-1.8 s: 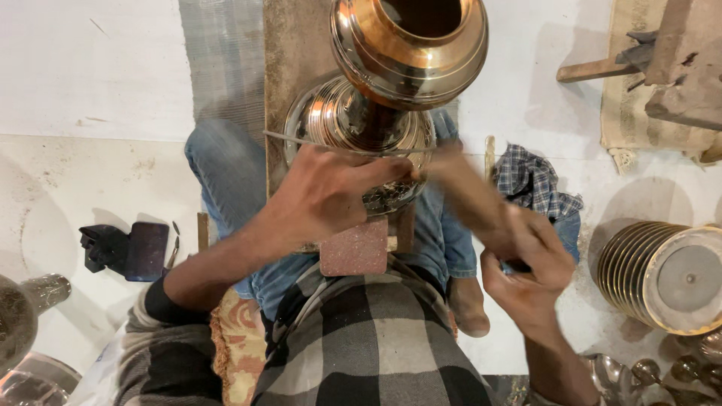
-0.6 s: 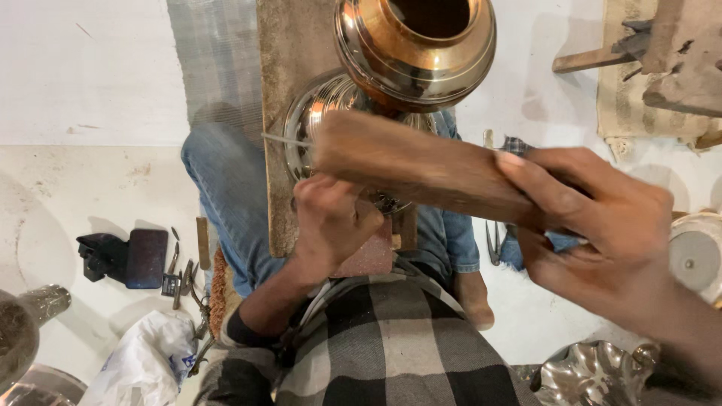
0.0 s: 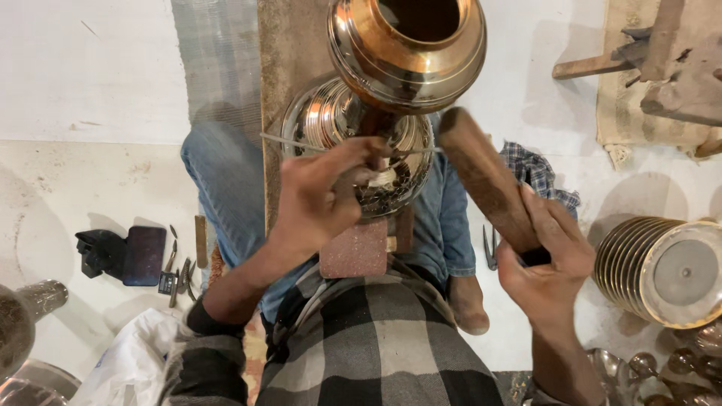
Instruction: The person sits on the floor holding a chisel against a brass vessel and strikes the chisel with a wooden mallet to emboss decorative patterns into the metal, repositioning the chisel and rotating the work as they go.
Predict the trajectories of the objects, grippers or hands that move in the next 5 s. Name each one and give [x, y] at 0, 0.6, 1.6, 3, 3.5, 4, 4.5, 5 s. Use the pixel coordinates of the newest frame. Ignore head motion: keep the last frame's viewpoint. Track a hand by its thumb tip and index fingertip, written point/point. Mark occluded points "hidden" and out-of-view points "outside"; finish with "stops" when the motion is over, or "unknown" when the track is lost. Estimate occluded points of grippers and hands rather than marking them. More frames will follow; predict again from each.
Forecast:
wooden mallet stick: [493, 186] [376, 140] [458, 224] [358, 148] [370, 148] [399, 144] [456, 205] [489, 220]
small metal chisel: [381, 158] [341, 175] [410, 184] [348, 181] [337, 179] [339, 170] [395, 155] [412, 182]
brass vessel: [384, 107] [391, 98] [391, 113] [396, 99] [399, 96] [394, 92] [400, 98] [396, 101]
left hand: [350, 170]/[377, 145] [332, 182]/[330, 153] [350, 172]/[413, 166] [341, 198]/[343, 166] [330, 180]/[325, 156] [332, 171]/[333, 147] [345, 166]/[391, 145] [348, 166]/[407, 167]
right hand: [509, 241]/[529, 191] [467, 188]/[429, 118] [452, 269]/[476, 232] [467, 198]/[390, 127] [491, 198]/[424, 134] [523, 191]/[435, 112] [467, 246]/[479, 199] [480, 250]/[500, 229]

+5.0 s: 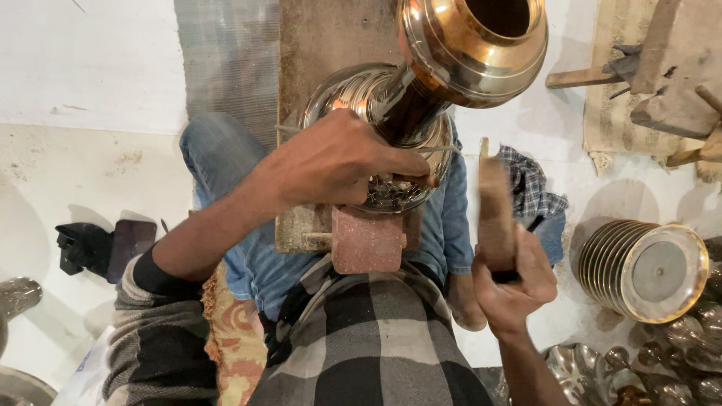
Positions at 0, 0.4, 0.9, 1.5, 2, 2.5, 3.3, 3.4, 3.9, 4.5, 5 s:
wooden mallet stick: [496, 220] [470, 165] [415, 147] [400, 147] [401, 174] [326, 124] [461, 162] [479, 180] [489, 225] [470, 156] [404, 113]
small metal chisel: [429, 180] [381, 154] [360, 168] hidden hidden hidden [374, 151] [395, 135] [421, 178] [382, 145] [350, 147]
brass vessel: [417, 100] [424, 91] [427, 92] [427, 93] [428, 95] [429, 76] [431, 89] [427, 87] [424, 97] [432, 83] [433, 72]
left hand: [364, 162]/[425, 166] [361, 167]/[385, 138] [354, 176]/[355, 145] [354, 187]/[358, 161] [355, 194]/[353, 178] [344, 162]/[328, 147] [364, 154]/[378, 130] [367, 158]/[389, 129] [364, 160]/[422, 167] [356, 166]/[381, 131] [343, 166]/[346, 136]
right hand: [487, 248]/[508, 229] [526, 222]/[522, 166] [532, 209]/[460, 131] [530, 203]/[442, 130] [516, 239]/[434, 166] [487, 185]/[392, 117] [522, 229]/[502, 148] [479, 232]/[502, 175] [462, 261]/[480, 240] [542, 228]/[527, 154] [528, 192]/[451, 105]

